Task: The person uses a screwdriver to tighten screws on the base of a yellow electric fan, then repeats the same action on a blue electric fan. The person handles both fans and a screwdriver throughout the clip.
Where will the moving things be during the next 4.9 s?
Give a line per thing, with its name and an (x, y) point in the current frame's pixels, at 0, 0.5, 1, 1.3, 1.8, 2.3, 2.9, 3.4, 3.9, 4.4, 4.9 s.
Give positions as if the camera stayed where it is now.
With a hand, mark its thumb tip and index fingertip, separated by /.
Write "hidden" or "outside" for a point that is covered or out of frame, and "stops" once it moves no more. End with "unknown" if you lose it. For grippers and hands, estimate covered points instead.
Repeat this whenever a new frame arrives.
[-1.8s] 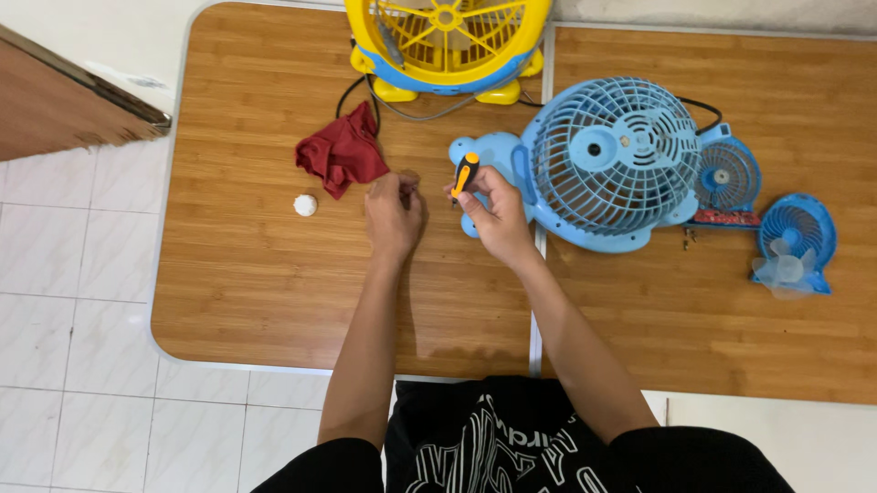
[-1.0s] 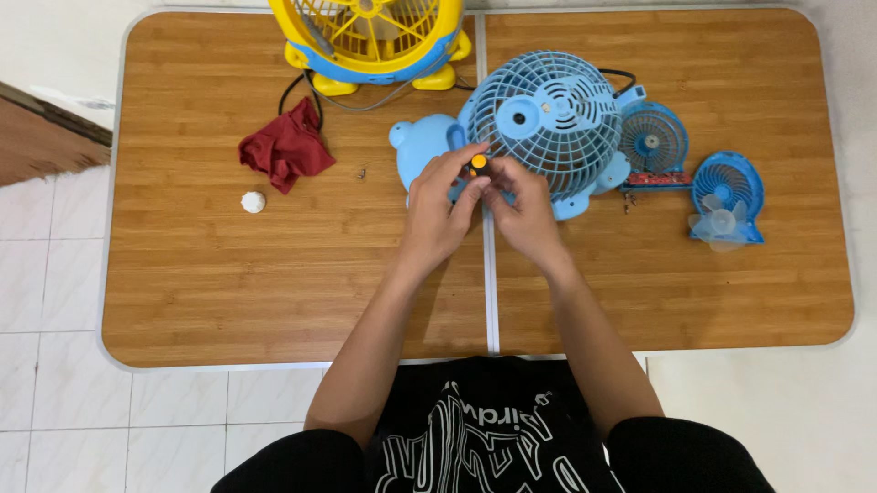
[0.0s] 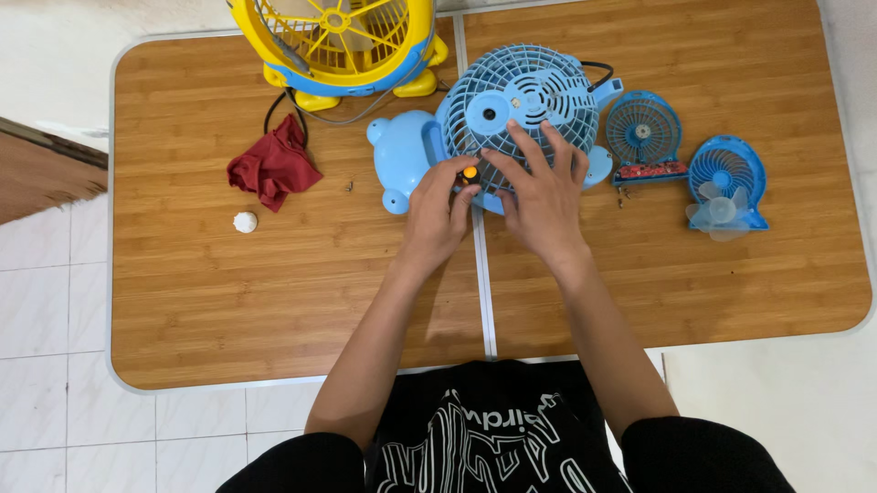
left hand: (477, 187)/(473, 160) (471, 187)/(489, 160) (485, 185)/(476, 168) (486, 189)/(472, 163) (481, 187)/(480, 147) (485, 189)/(487, 144) (486, 182)/(487, 148) (480, 189)/(485, 155) (485, 186)/(471, 164) (482, 187)/(488, 155) (484, 183)/(480, 157)
right hand: (501, 196)/(485, 157) (503, 179)/(498, 159) (475, 185)/(492, 171) (476, 181)/(487, 169) (483, 177)/(479, 169) (478, 184)/(487, 172) (481, 181)/(493, 166) (488, 174)/(479, 165) (477, 183)/(494, 165) (491, 171)/(475, 166) (477, 182)/(484, 165)

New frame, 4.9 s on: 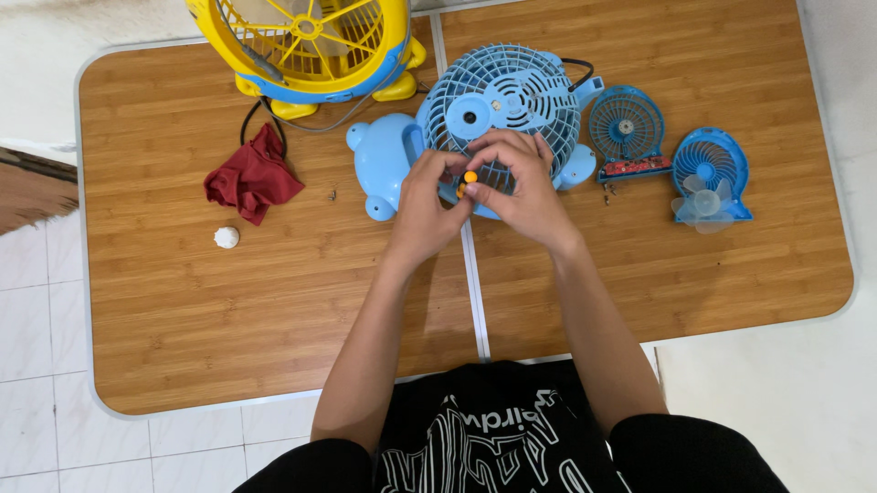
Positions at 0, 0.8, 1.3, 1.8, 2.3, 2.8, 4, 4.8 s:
black and orange screwdriver: (467, 182) (465, 177) (466, 179) (468, 182) (469, 183) (469, 183) (464, 178) (434, 169)
left hand: (472, 190)/(465, 165) (474, 191)/(460, 168) (475, 193)/(460, 171) (474, 193)/(460, 173) (476, 192)/(459, 176) (476, 190)/(459, 174) (471, 192)/(459, 169) (440, 175)/(419, 152)
right hand: (464, 190)/(470, 173) (483, 182)/(472, 162) (478, 183)/(475, 172) (465, 191)/(477, 176) (464, 189)/(478, 178) (466, 189)/(477, 177) (481, 179)/(476, 166) (469, 209)/(474, 182)

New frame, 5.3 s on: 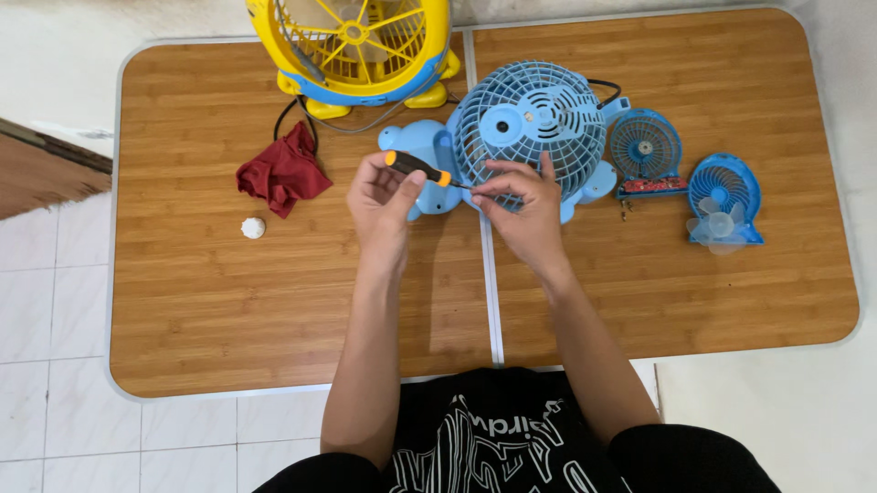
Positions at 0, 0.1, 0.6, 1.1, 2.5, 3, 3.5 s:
black and orange screwdriver: (423, 170) (398, 174) (346, 218) (347, 221) (499, 173) (482, 175) (472, 182)
large light blue bear-shaped fan: (511, 142) (509, 150) (509, 150) (509, 150) (517, 141) (506, 151) (497, 163)
left hand: (420, 174)/(404, 160) (395, 176)/(377, 164) (343, 211)/(339, 204) (337, 218)/(337, 216) (502, 177)/(493, 162) (483, 174)/(477, 164) (474, 181)/(466, 171)
right hand: (474, 197)/(477, 193) (466, 196)/(464, 191) (387, 211)/(381, 206) (378, 213)/(365, 200) (590, 196)/(620, 157) (578, 200)/(606, 168) (585, 209)/(601, 183)

